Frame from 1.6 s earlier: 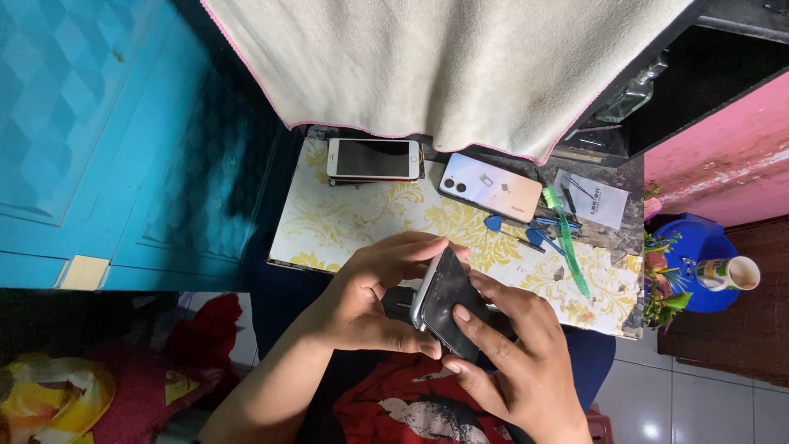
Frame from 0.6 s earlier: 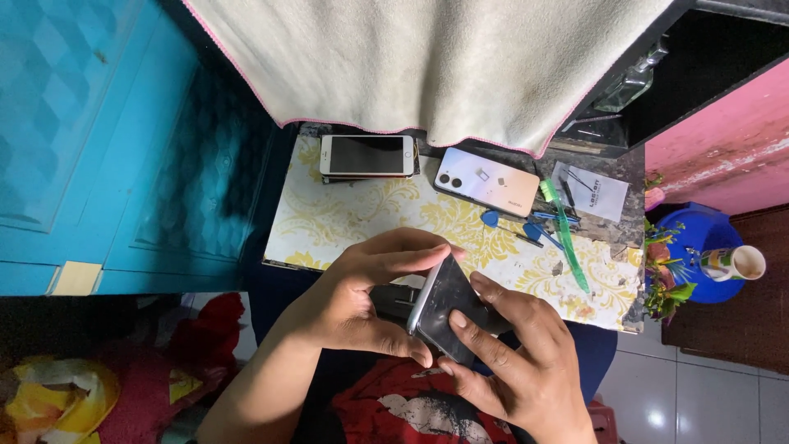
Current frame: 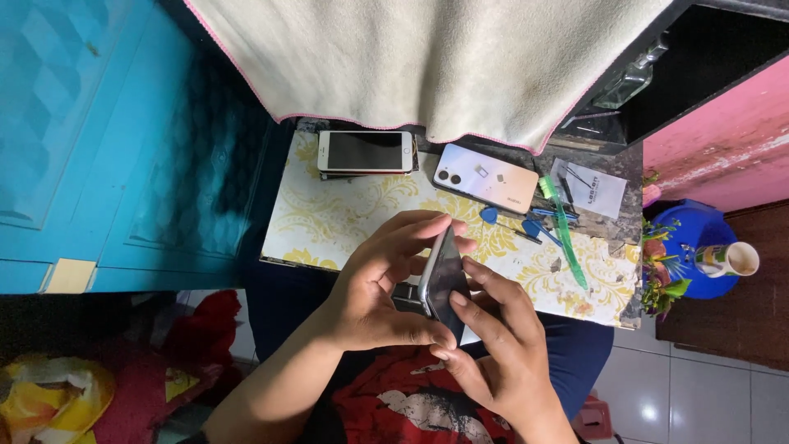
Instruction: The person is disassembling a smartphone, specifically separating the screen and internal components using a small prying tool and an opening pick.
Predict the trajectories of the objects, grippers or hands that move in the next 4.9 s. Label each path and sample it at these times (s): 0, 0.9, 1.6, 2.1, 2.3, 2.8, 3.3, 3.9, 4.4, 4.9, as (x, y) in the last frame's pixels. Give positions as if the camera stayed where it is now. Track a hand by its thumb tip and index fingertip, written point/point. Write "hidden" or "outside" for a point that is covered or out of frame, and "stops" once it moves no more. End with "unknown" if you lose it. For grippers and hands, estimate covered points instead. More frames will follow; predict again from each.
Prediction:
black-screen smartphone with silver frame: (445, 289) (447, 296) (452, 298) (462, 303) (467, 307) (469, 305) (474, 308) (428, 283) (426, 276) (403, 266)
left hand: (442, 350)/(441, 227) (435, 369)/(437, 240) (441, 365)/(442, 238) (447, 371)/(447, 246) (453, 369)/(452, 247) (458, 349)/(456, 248) (459, 346)/(460, 245) (426, 343)/(424, 226) (420, 323)/(418, 217) (388, 225)/(396, 195)
right hand: (439, 347)/(454, 297) (456, 363)/(461, 320) (461, 367)/(467, 322) (470, 366)/(476, 327) (478, 367)/(483, 326) (474, 351)/(472, 297) (479, 353)/(479, 299) (432, 336)/(444, 276) (416, 334)/(436, 265) (419, 324)/(416, 280)

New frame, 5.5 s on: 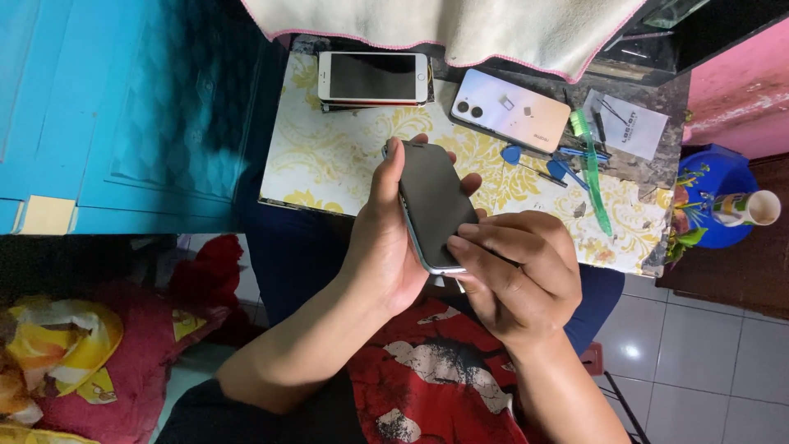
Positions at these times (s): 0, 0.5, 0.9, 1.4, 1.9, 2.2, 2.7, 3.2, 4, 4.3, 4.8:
black-screen smartphone with silver frame: (436, 207) (427, 201) (423, 197) (449, 209) (452, 210) (462, 220) (472, 231) (475, 236) (469, 235) (446, 211) (476, 203)
left hand: (393, 141)/(424, 145) (425, 198)/(431, 123) (428, 211)/(426, 152) (445, 226)/(425, 193) (443, 219)/(426, 197) (457, 229)/(442, 207) (469, 244)/(457, 227) (473, 247)/(459, 232) (458, 253)/(445, 224) (423, 216)/(414, 199) (472, 215)/(485, 160)
right hand: (460, 272)/(458, 244) (439, 310)/(513, 249) (487, 241)/(472, 214) (499, 231)/(488, 210) (473, 224)/(488, 207) (483, 230)/(496, 216) (489, 244)/(502, 230) (489, 248)/(511, 234) (509, 255)/(534, 237) (495, 236)/(523, 200) (475, 217)/(483, 193)

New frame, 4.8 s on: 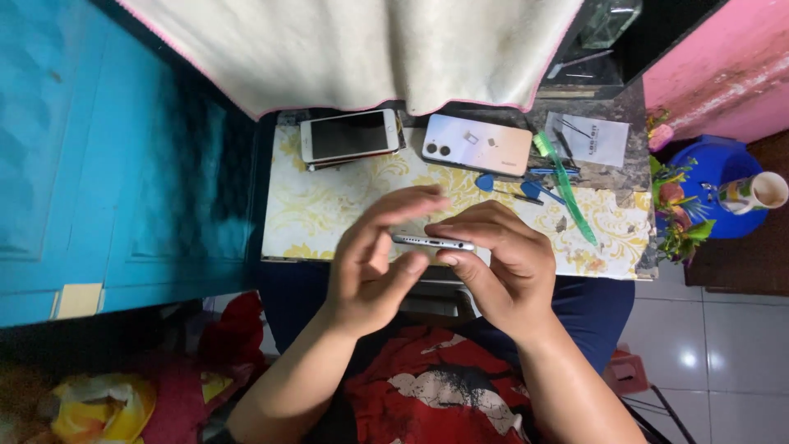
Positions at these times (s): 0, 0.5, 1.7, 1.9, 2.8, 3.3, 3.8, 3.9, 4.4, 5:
black-screen smartphone with silver frame: (433, 243) (424, 254) (419, 259) (426, 257) (431, 258) (427, 260) (423, 251) (425, 259) (428, 275) (425, 275)
left hand: (427, 255)/(433, 205) (382, 251)/(409, 244) (366, 246)/(389, 242) (417, 269)/(405, 245) (411, 260)/(424, 251) (406, 260)/(419, 253) (390, 268)/(412, 246) (393, 277)/(412, 257) (396, 300)/(405, 287) (413, 284)/(418, 269)
right hand: (437, 255)/(440, 232) (449, 267)/(436, 235) (439, 275)/(443, 247) (451, 267)/(447, 248) (448, 260)/(447, 247) (444, 260)/(442, 252) (460, 249)/(456, 240) (454, 261)/(449, 244) (444, 285)/(448, 271) (434, 284)/(436, 267)

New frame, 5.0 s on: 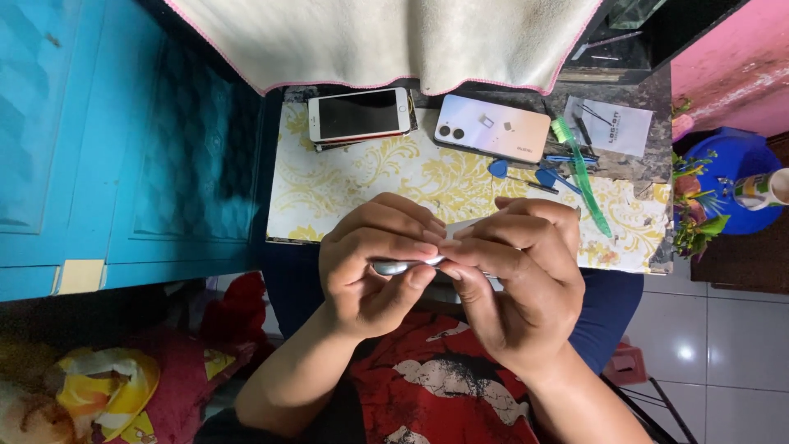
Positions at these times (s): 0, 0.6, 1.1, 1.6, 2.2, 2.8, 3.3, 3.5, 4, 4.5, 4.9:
black-screen smartphone with silver frame: (436, 260) (470, 242) (465, 251) (454, 265) (453, 249) (438, 208) (440, 217) (433, 218) (415, 220) (419, 217) (412, 223)
left hand: (424, 269)/(430, 253) (453, 247)/(446, 228) (407, 242)/(421, 231) (433, 274)/(450, 251) (429, 258)/(445, 241) (425, 214)/(436, 196) (441, 226)/(441, 208) (426, 226)/(428, 210) (397, 226)/(406, 181) (386, 191)/(377, 167) (400, 217)/(373, 160)
right hand: (446, 270)/(448, 251) (497, 255)/(498, 238) (488, 272)/(484, 247) (475, 277)/(457, 251) (468, 264)/(458, 230) (473, 212)/(450, 191) (475, 220)/(454, 193) (473, 223)/(462, 184) (447, 235)/(439, 211) (438, 251)/(454, 227) (436, 258)/(449, 240)

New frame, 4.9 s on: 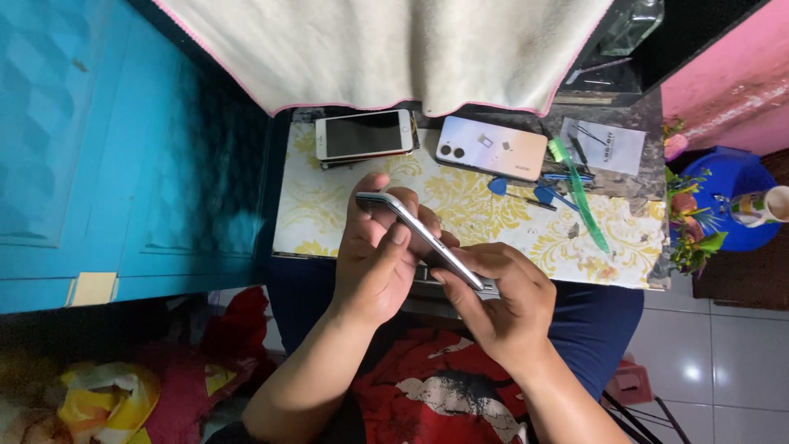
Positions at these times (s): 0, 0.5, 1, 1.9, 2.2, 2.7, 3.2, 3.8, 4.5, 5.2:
black-screen smartphone with silver frame: (417, 237) (419, 247) (438, 242) (452, 247) (429, 220) (436, 201) (430, 200) (427, 210) (446, 233) (394, 224)
blue opening pick: (497, 186) (497, 186) (497, 186) (497, 186) (497, 186) (497, 186) (495, 185) (494, 205) (494, 241) (486, 240)
left hand: (406, 231)/(380, 176) (410, 252)/(384, 201) (403, 220)/(414, 178) (446, 258)/(449, 235) (435, 226)/(427, 208) (442, 204)/(428, 185) (439, 204)/(422, 182) (436, 210)/(424, 187) (456, 243)/(447, 224) (404, 227)/(386, 203)
right hand: (440, 270)/(452, 253) (444, 269)/(454, 258) (463, 274)/(469, 257) (499, 204)/(501, 187) (564, 214)/(565, 205) (524, 213)/(530, 206) (483, 196)/(504, 188) (495, 215)/(492, 206) (491, 236)/(488, 245) (488, 246)/(487, 242)

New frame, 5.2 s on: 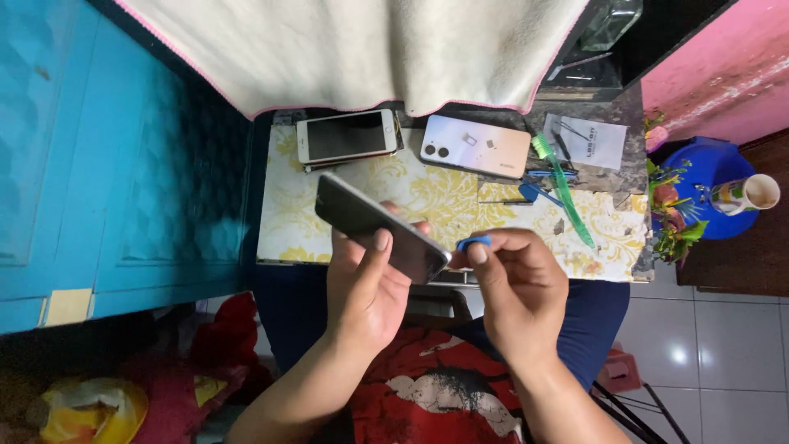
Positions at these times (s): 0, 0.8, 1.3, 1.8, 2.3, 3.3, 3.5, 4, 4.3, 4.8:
black-screen smartphone with silver frame: (380, 231) (365, 252) (372, 240) (383, 236) (392, 234) (401, 232) (396, 232) (404, 229) (400, 229) (407, 213)
blue opening pick: (472, 244) (456, 257) (446, 251) (454, 240) (458, 232) (453, 221) (450, 234) (460, 227) (454, 224) (443, 205)
left hand: (389, 234)/(370, 209) (392, 259)/(346, 250) (410, 256)/(377, 223) (423, 253)/(380, 218) (430, 252)/(387, 212) (435, 248)/(396, 208) (434, 249)/(397, 209) (440, 248)/(403, 206) (433, 246)/(399, 204) (433, 224)/(405, 200)
right hand: (475, 249)/(474, 245) (470, 271)/(468, 258) (449, 260)/(459, 256) (452, 245)/(457, 234) (455, 237)/(462, 229) (453, 225)/(457, 223) (448, 233)/(459, 234) (455, 229)/(464, 229) (451, 227)/(459, 224) (439, 208)/(447, 205)

